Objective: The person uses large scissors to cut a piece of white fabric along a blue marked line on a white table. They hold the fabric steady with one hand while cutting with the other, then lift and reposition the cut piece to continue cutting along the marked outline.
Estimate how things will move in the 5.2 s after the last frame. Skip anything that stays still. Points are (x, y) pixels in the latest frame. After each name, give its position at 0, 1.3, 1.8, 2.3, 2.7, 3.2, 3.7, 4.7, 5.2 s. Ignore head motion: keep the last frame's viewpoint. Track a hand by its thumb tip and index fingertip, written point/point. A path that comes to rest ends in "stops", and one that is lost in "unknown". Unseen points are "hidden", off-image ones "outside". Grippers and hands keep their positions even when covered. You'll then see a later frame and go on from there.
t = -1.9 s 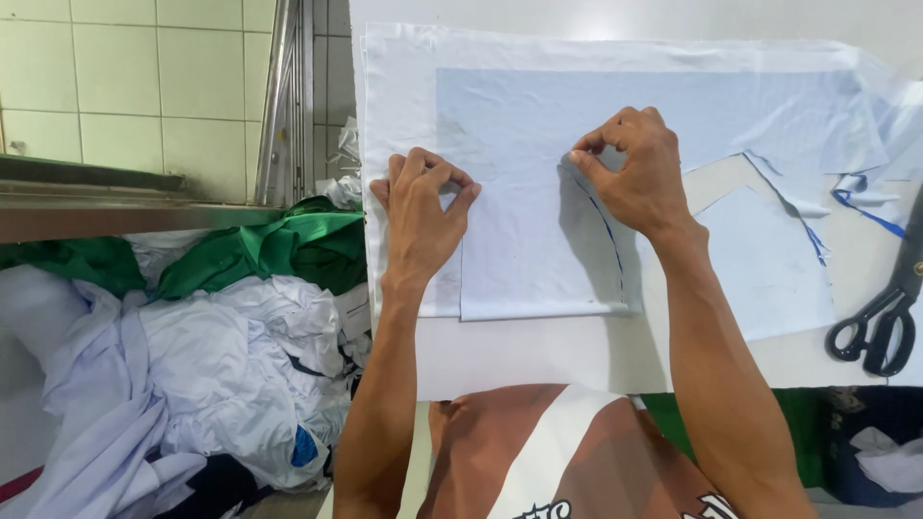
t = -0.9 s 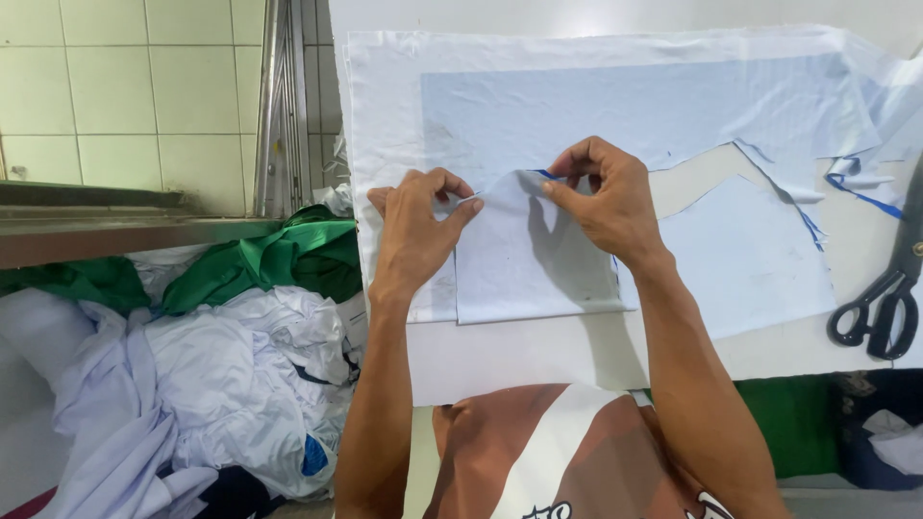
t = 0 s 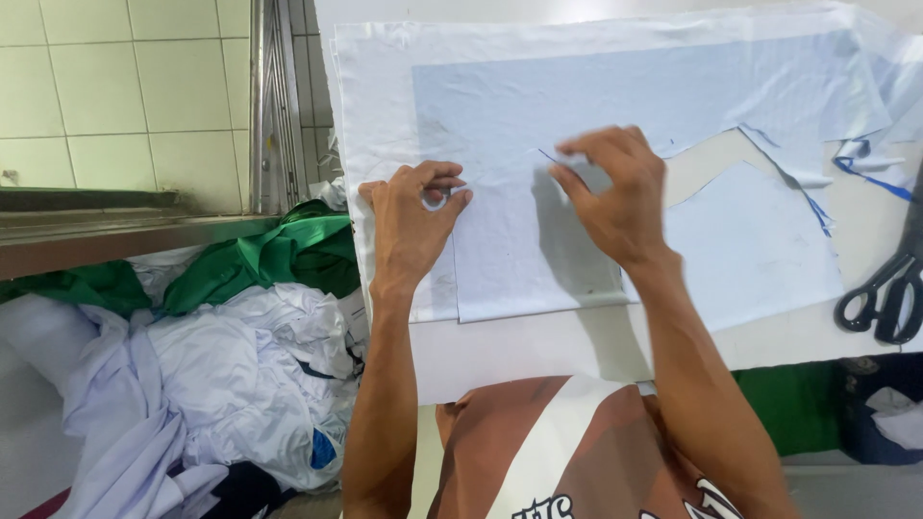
blue-edged fabric template piece: (531, 242) (542, 243) (539, 239) (544, 239) (547, 241) (548, 240) (549, 241) (549, 233) (549, 233)
left hand: (471, 199)/(462, 175) (468, 209)/(455, 202) (483, 193)/(470, 191) (483, 311)/(481, 304) (475, 319)/(477, 320) (479, 321)/(481, 324) (484, 320)/(484, 324) (500, 320)/(497, 308) (612, 252)/(600, 214)
right hand: (555, 167)/(559, 151) (552, 169)/(570, 164) (564, 162)/(574, 167) (646, 269)/(649, 258) (630, 306)/(628, 302) (641, 303)/(634, 301) (645, 304)/(642, 299) (671, 308)/(672, 305) (863, 299)/(893, 292)

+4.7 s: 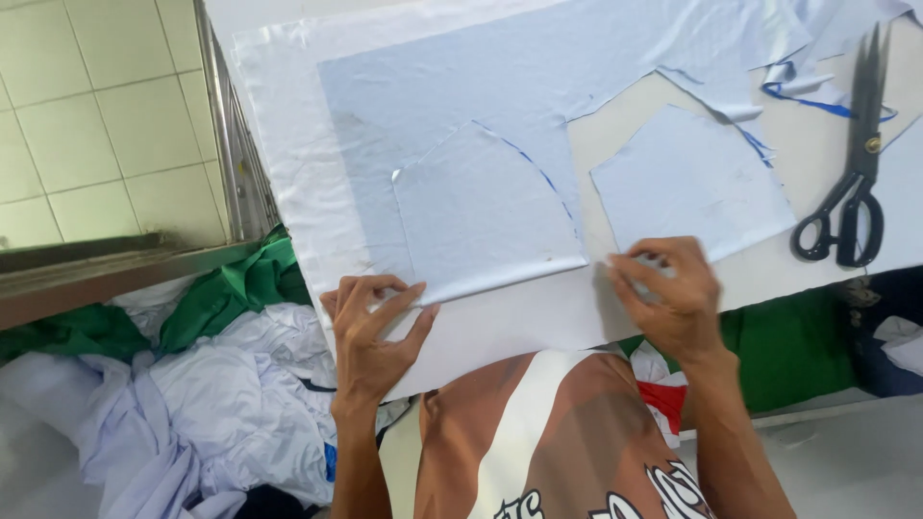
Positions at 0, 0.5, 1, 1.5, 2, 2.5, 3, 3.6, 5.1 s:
large black tailor scissors: (865, 146) (865, 146) outside (736, 341) (631, 346) (622, 329) (638, 316) (635, 306) (630, 251)
left hand: (435, 304)/(427, 292) (538, 218)/(515, 182) (561, 239)/(522, 180) (571, 257)/(520, 177) (571, 264)/(520, 176) (569, 262)/(521, 176) (573, 259)/(522, 174) (574, 256)/(522, 172) (567, 254)/(515, 168)
right hand: (615, 266)/(613, 262) (815, 226)/(842, 213) (844, 235)/(897, 176) (729, 430)/(705, 367) (631, 430)/(623, 370) (608, 411)/(623, 354) (618, 403)/(636, 345) (608, 398)/(631, 340) (623, 351)/(636, 289)

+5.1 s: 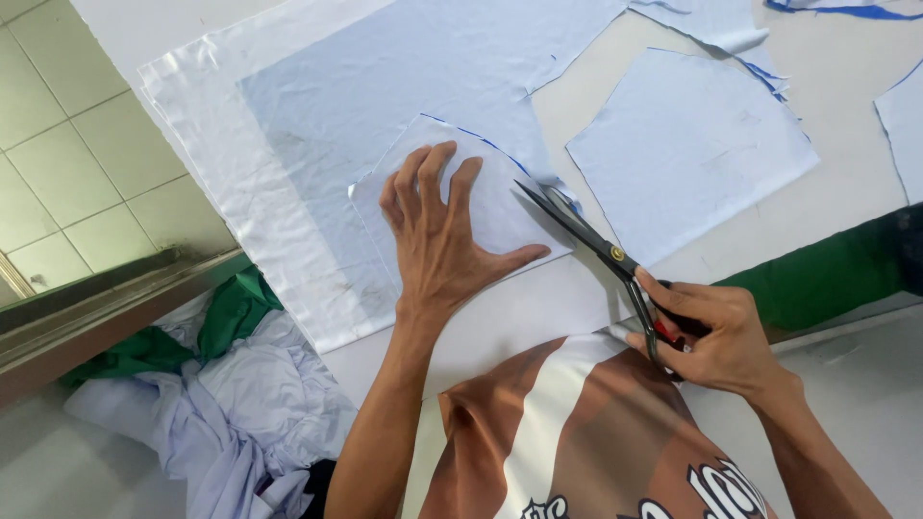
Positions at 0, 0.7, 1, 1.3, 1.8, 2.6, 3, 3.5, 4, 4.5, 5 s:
large black tailor scissors: (614, 255) (597, 226) (597, 218) (593, 211) (592, 196) (563, 168) (562, 160) (544, 146) (525, 136) (552, 102) (544, 43)
left hand: (551, 251)/(478, 165) (554, 249)/(464, 176) (549, 249)/(467, 180) (550, 247)/(464, 180) (548, 247)/(462, 182) (545, 251)/(461, 187) (544, 249)/(459, 187) (543, 248)/(459, 188) (541, 246)/(458, 185) (534, 249)/(453, 173) (532, 245)/(451, 187)
right hand: (629, 338)/(636, 272) (621, 310)/(620, 240) (638, 293)/(620, 234) (626, 295)/(617, 223) (634, 277)/(615, 207) (615, 248)/(589, 178) (620, 237)/(585, 167) (615, 207)/(570, 156) (597, 202)/(549, 141) (643, 129)/(589, 93) (646, 8)/(568, 18)

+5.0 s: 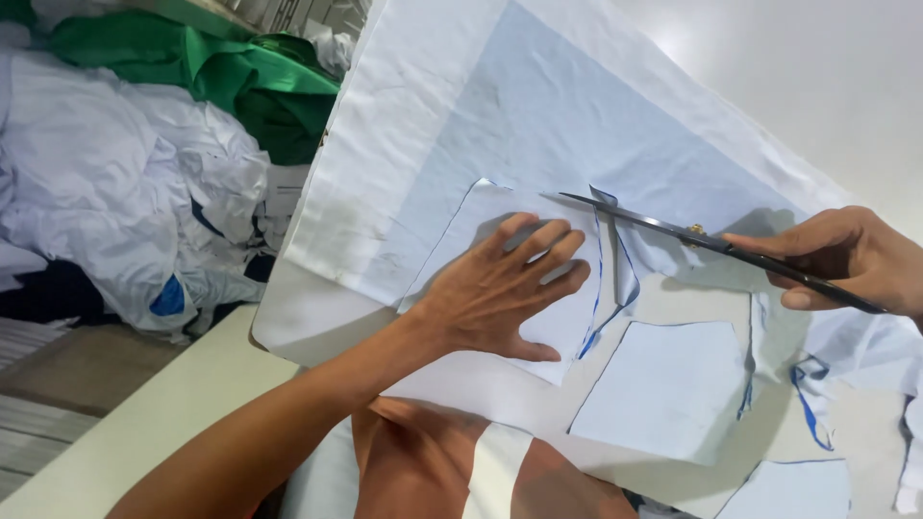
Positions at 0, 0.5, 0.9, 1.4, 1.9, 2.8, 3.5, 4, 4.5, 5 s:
large black tailor scissors: (695, 236) (702, 218) (690, 208) (682, 205) (678, 204) (677, 213) (645, 236) (626, 237) (614, 237) (606, 231)
left hand: (557, 355)/(568, 267) (560, 351)/(573, 262) (560, 348)/(573, 260) (560, 350)/(575, 261) (562, 350)/(576, 260) (560, 348)/(575, 261) (490, 226)/(479, 206) (492, 228)/(486, 194) stops
right hand: (776, 305)/(725, 244) (796, 286)/(742, 222) (786, 277)/(724, 209) (781, 272)/(716, 201) (778, 273)/(714, 204) (769, 285)/(718, 218) (717, 314)/(683, 248) (672, 328)/(655, 254) (652, 331)/(640, 254) (646, 322)/(632, 251)

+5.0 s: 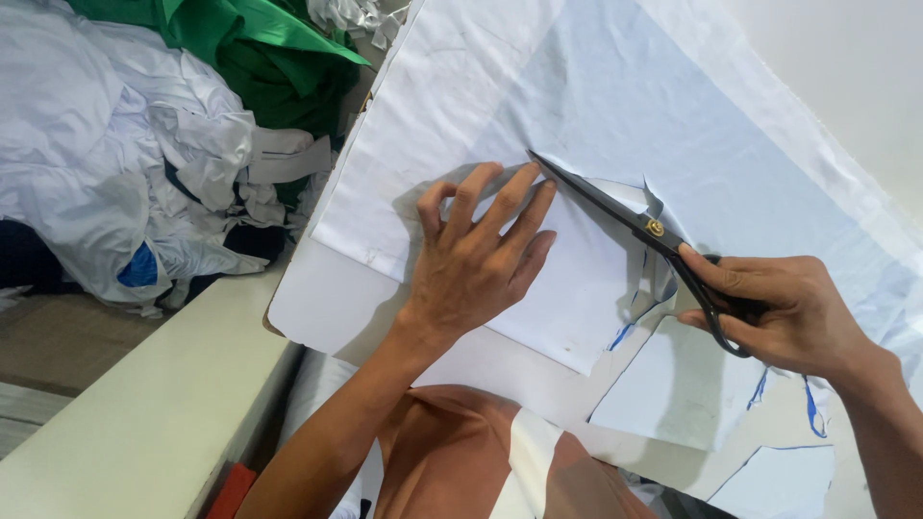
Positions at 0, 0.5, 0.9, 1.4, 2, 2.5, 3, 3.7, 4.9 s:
large black tailor scissors: (652, 229) (649, 225) (685, 312) (481, 427) (393, 376) (390, 363) (384, 371) (405, 346) (438, 307)
left hand: (544, 220)/(548, 186) (544, 218)/(546, 186) (534, 228)/(544, 196) (430, 259)/(427, 207) (430, 272)/(453, 183) (427, 279)/(449, 181) (427, 279)/(448, 177) (428, 280)/(448, 174) (433, 276)/(450, 169)
right hand: (688, 324)/(680, 251) (682, 320)/(674, 246) (711, 418)/(714, 339) (481, 517)/(494, 451) (348, 463)/(373, 391) (328, 444)/(385, 387) (332, 456)/(361, 388) (347, 427)/(394, 367) (379, 384)/(425, 332)

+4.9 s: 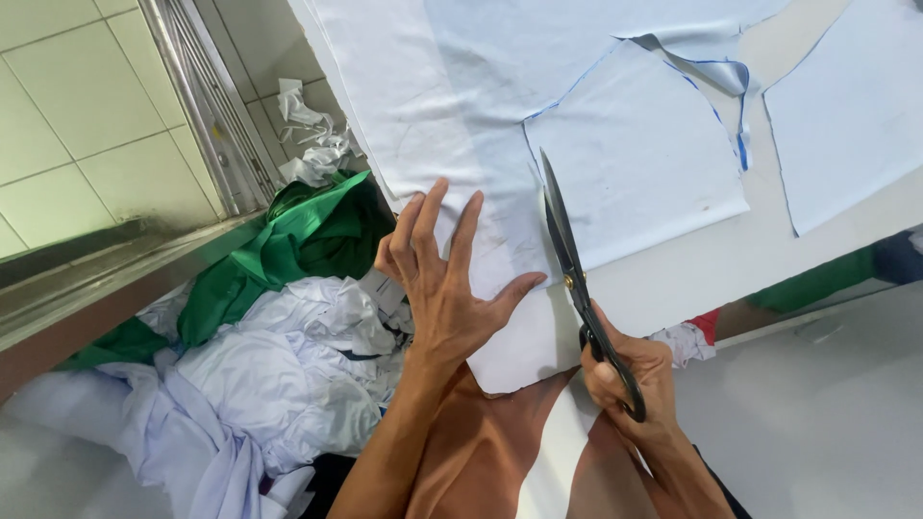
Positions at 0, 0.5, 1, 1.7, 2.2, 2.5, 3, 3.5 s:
large black tailor scissors: (574, 280) (574, 263) (569, 252) (563, 220) (562, 207) (671, 246) outside outside
large white and pale blue fabric sheet: (519, 36) (519, 36) (519, 36) (519, 36) outside outside outside outside
left hand: (546, 270)/(480, 199) (546, 269)/(481, 198) (545, 268)/(480, 197) (545, 269)/(480, 195) (520, 241)/(484, 200) outside outside outside
right hand: (591, 369)/(585, 304) (597, 350)/(589, 288) (594, 342)/(584, 279) (587, 309)/(582, 247) (584, 299)/(584, 241) (671, 354)/(697, 282) outside outside

